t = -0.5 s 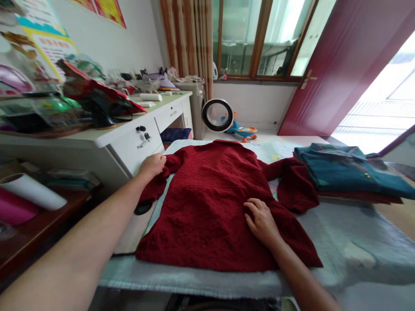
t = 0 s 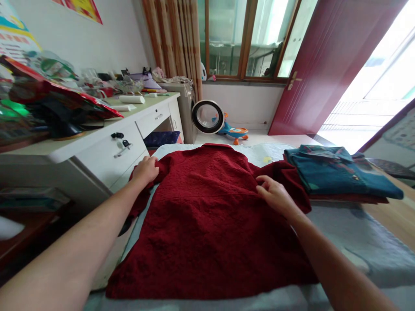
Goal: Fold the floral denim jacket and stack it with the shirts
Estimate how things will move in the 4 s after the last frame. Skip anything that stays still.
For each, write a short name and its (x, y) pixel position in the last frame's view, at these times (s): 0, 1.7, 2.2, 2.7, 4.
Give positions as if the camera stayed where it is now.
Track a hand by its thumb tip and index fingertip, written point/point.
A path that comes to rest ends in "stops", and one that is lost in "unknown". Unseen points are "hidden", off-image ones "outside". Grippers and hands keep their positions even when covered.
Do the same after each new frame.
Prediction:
dark red long-sleeved shirt: (213, 203) (219, 198) (219, 198) (217, 193) (218, 192)
left hand: (157, 167)/(157, 160) (189, 156)/(191, 155) (205, 149)/(201, 152) (198, 140)/(200, 141) (204, 152)/(202, 150)
right hand: (257, 186)/(254, 181) (246, 155)/(245, 156) (239, 153)/(239, 157) (237, 145)/(235, 145) (239, 148)/(238, 147)

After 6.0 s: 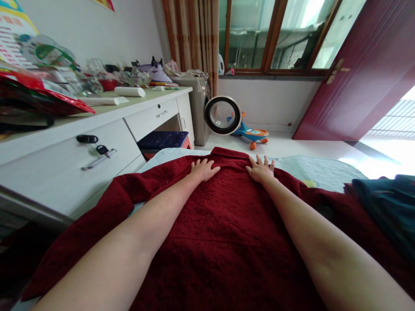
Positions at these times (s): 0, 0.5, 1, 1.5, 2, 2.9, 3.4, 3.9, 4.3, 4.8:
left hand: (220, 168)/(213, 161) (216, 175)/(212, 165) (210, 174)/(213, 163) (210, 172)/(207, 162) (212, 165)/(213, 157) (211, 164)/(206, 153) (206, 168)/(212, 162) (208, 157)/(201, 144) (210, 158)/(207, 152) (225, 168)/(222, 156)
right hand: (246, 166)/(249, 157) (234, 172)/(236, 163) (259, 170)/(256, 166) (230, 171)/(231, 163) (215, 176)/(218, 167) (242, 167)/(244, 162) (243, 178)/(239, 170) unknown

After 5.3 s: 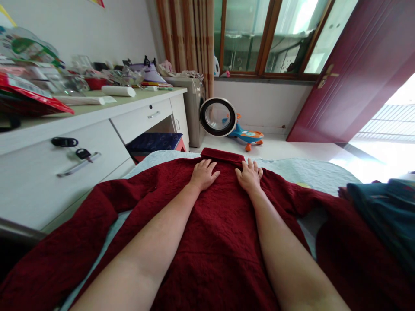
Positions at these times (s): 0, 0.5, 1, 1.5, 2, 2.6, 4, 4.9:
dark red long-sleeved shirt: (218, 235) (219, 236) (218, 237) (219, 237) (216, 239) (210, 234) (206, 244) (210, 253)
left hand: (220, 173)/(216, 163) (223, 169)/(218, 162) (240, 167)/(232, 162) (244, 174)/(243, 168) (235, 170)/(235, 164) (217, 180)/(214, 170) (167, 192)/(171, 181) (168, 205)/(167, 191)
right hand: (239, 168)/(243, 162) (239, 171)/(243, 166) (254, 167)/(249, 165) (265, 169)/(263, 162) (240, 170)/(239, 163) (236, 173)/(241, 167) (242, 210)/(243, 195) (293, 201)/(288, 197)

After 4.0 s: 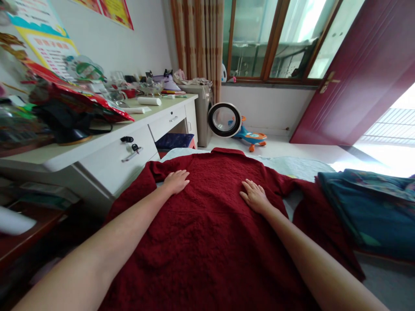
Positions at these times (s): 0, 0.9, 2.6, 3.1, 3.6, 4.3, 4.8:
left hand: (187, 177)/(189, 170) (188, 186)/(186, 178) unknown
right hand: (242, 192)/(243, 182) (281, 186)/(278, 184) (243, 201)/(241, 195) stops

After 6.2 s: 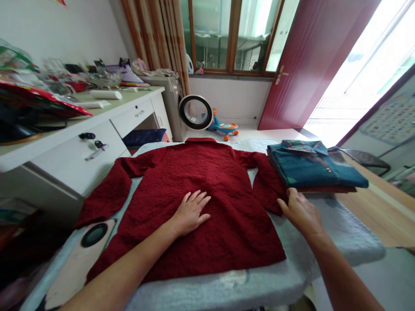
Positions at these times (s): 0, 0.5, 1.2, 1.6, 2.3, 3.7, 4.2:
left hand: (209, 215)/(211, 199) (204, 210)/(210, 203) (204, 211)/(209, 203) (204, 211)/(209, 203) (202, 207)/(206, 209) (190, 247)/(193, 250) (188, 208)/(191, 208)
right hand: (280, 199)/(286, 195) (279, 168)/(270, 165) (294, 149)/(300, 154) (275, 157)/(271, 152) (237, 168)/(235, 159) (225, 266)/(217, 243) (234, 215)/(224, 205)

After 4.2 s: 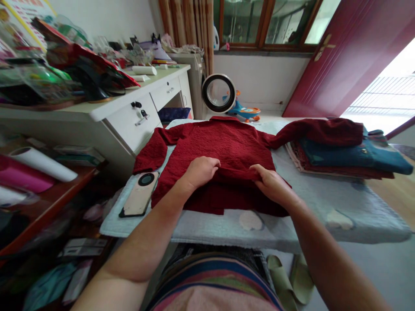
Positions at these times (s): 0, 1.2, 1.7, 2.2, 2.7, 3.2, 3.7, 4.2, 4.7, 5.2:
left hand: (217, 168)/(219, 169) (206, 204)/(212, 204) (217, 215)/(216, 208) (210, 199)/(217, 188) (208, 195)/(214, 193) (203, 207)/(206, 209) (205, 197)/(211, 203) (213, 205)/(216, 205) (211, 210)/(212, 211) (210, 211)/(220, 205)
right hand: (256, 180)/(248, 171) (288, 203)/(289, 193) (297, 223)/(285, 204) (296, 221)/(288, 205) (293, 221)/(288, 206) (296, 224)/(286, 200) (291, 214)/(290, 202) (289, 218)/(287, 200) (294, 225)/(280, 210) (284, 209)/(286, 198)

